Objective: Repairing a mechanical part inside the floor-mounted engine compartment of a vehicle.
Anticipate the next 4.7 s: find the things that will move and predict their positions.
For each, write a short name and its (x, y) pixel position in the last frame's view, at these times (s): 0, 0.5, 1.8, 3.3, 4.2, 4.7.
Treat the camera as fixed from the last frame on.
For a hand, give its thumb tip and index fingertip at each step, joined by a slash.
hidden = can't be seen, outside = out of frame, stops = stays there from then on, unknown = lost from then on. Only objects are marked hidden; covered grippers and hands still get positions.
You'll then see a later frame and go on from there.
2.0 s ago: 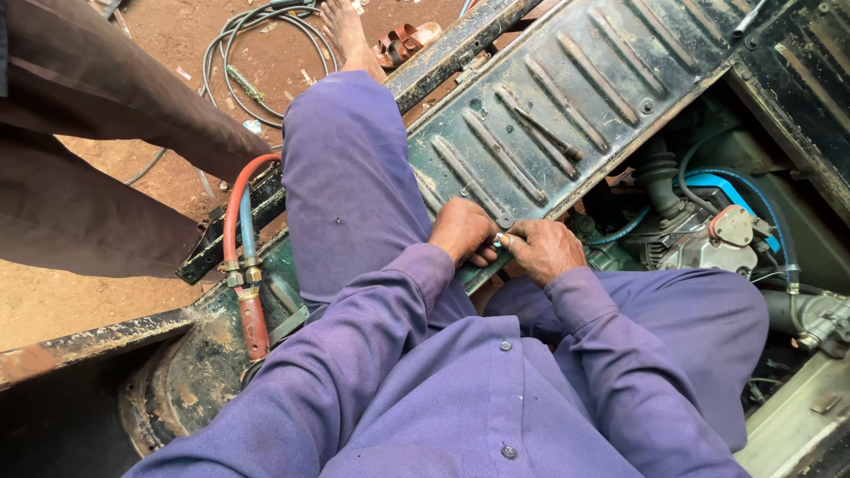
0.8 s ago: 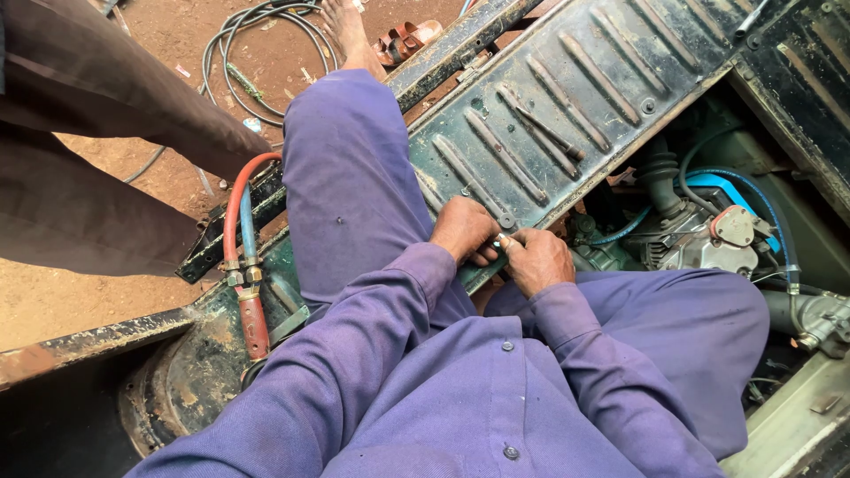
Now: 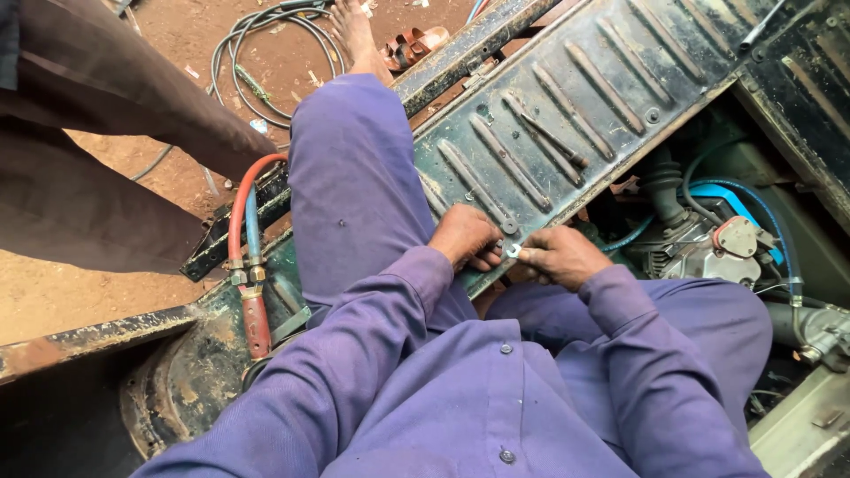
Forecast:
right hand: (519, 253)/(520, 258) (517, 242)/(517, 232) (511, 244)/(515, 239) (513, 243)/(518, 236) (505, 239)/(507, 231) (504, 240)/(512, 234)

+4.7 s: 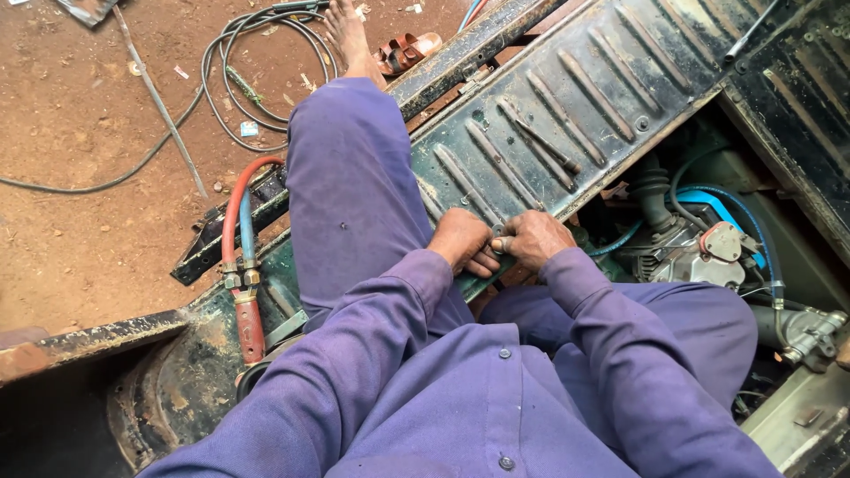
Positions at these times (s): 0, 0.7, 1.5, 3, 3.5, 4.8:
small silver open-ended spanner: (502, 247) (500, 255) (501, 250) (524, 286) (513, 253) (516, 249)
left hand: (491, 235)/(494, 242) (493, 238)/(492, 245) (494, 234)/(496, 242) (471, 213)/(480, 213) (472, 207)/(481, 206) (476, 187)/(483, 186)
right hand: (496, 244)/(503, 238) (497, 239)/(504, 253) (503, 244)/(510, 239) (520, 270)/(511, 273) (512, 255)/(516, 252) (510, 251)/(524, 253)

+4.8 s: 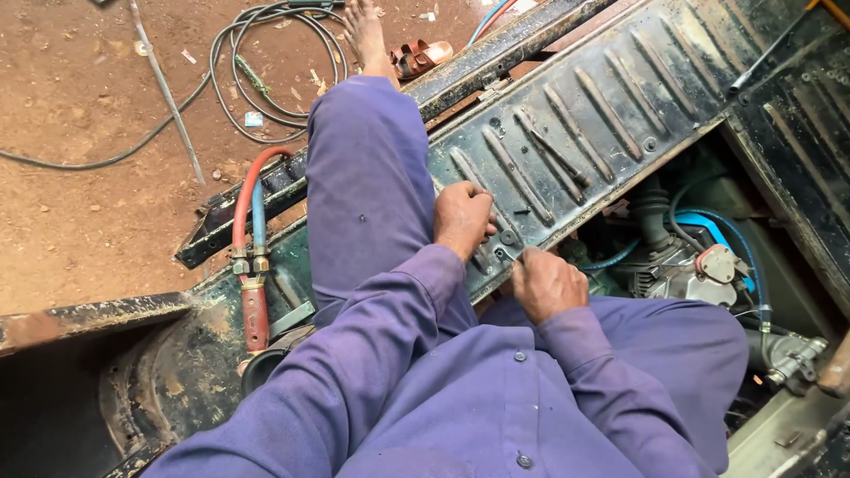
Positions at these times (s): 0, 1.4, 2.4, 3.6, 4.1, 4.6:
small silver open-ended spanner: (521, 262) (522, 266) (553, 249) (549, 250) (517, 248) (535, 251)
left hand: (486, 198)/(492, 198) (482, 208)/(488, 210) (487, 222)/(484, 225) (508, 219)/(503, 213) (496, 210)/(496, 202) (518, 216)/(526, 207)
right hand: (515, 263)/(528, 267) (521, 270)/(514, 274) (551, 260)/(545, 251) (544, 257)/(535, 253) (508, 253)/(516, 232) (518, 251)/(526, 247)

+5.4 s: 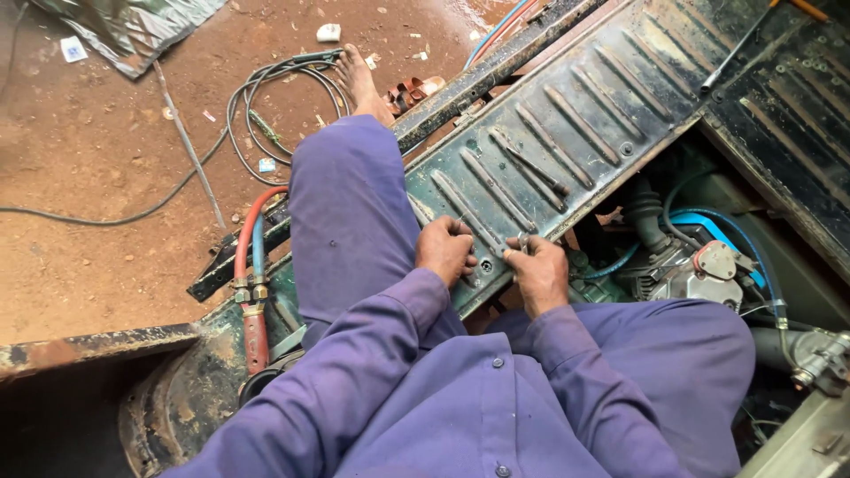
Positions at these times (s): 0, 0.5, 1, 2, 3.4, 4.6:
small silver open-ended spanner: (525, 248) (540, 245) (518, 255) (495, 268) stops
left hand: (468, 239)/(470, 231) (476, 254)/(481, 245) (488, 261)/(478, 255) (488, 253)/(490, 260) (486, 254)/(485, 268) (472, 252)/(482, 251)
right hand: (505, 250)/(507, 241) (520, 246)/(522, 238) (507, 260)/(509, 250) (490, 269)/(497, 262) (491, 271)/(504, 267) (498, 264)/(498, 252)

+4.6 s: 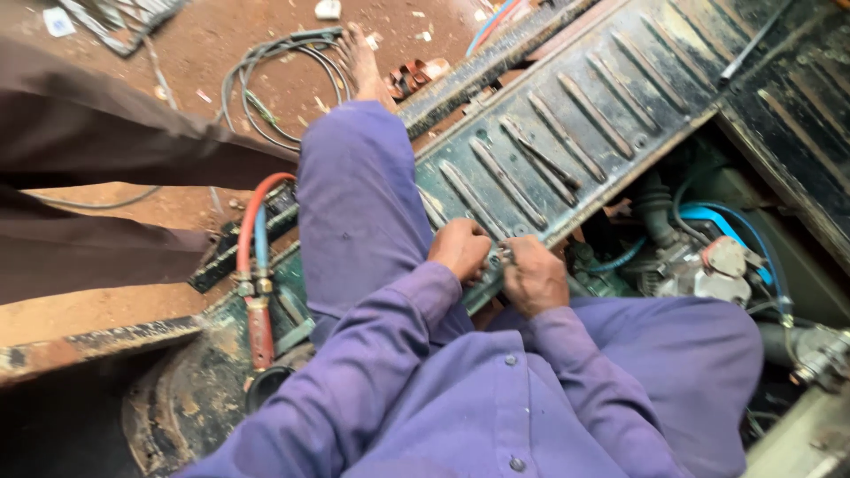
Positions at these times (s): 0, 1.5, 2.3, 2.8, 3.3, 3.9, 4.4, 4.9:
small silver open-ended spanner: (506, 258) (399, 103) (566, 272) (587, 273) (571, 267) (506, 260) (500, 262) (511, 260)
shiny silver bolt: hidden (371, 96) (546, 240) (558, 244) (540, 241) (492, 259) stops
left hand: (480, 245)/(489, 244) (355, 114)/(385, 113) (476, 217)/(492, 212) (510, 193)/(505, 187) (485, 195)/(486, 193) (477, 242)/(480, 237) stops
right hand: (507, 258)/(507, 246) (378, 100)/(374, 68) (563, 240)/(550, 223) (565, 255)/(567, 242) (546, 254)/(548, 241) (500, 264)/(501, 252) stops

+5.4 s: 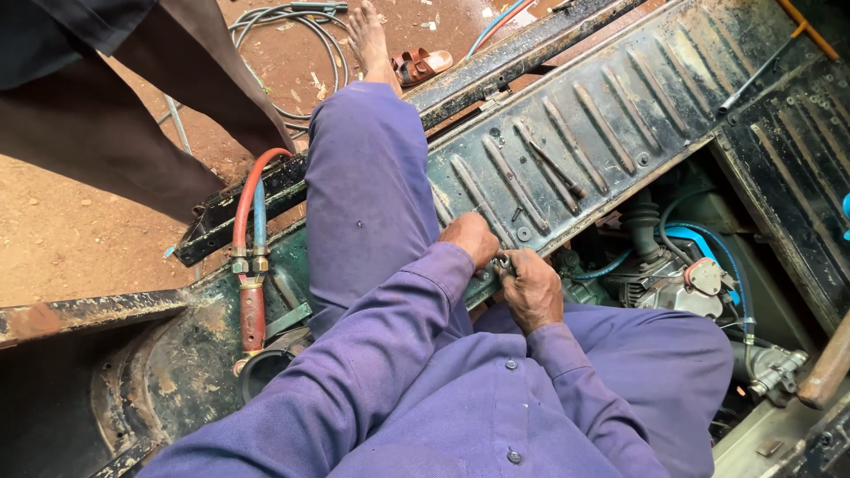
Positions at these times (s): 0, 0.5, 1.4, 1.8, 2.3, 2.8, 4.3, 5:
left hand: (488, 242)/(482, 247) (490, 250)/(490, 273) stops
right hand: (499, 268)/(500, 254) (497, 266)/(505, 259) (498, 265)/(510, 265) (496, 263)/(511, 266) (500, 262)/(507, 253) (498, 261)/(512, 266) (501, 270)/(500, 254) (506, 271)/(511, 267)

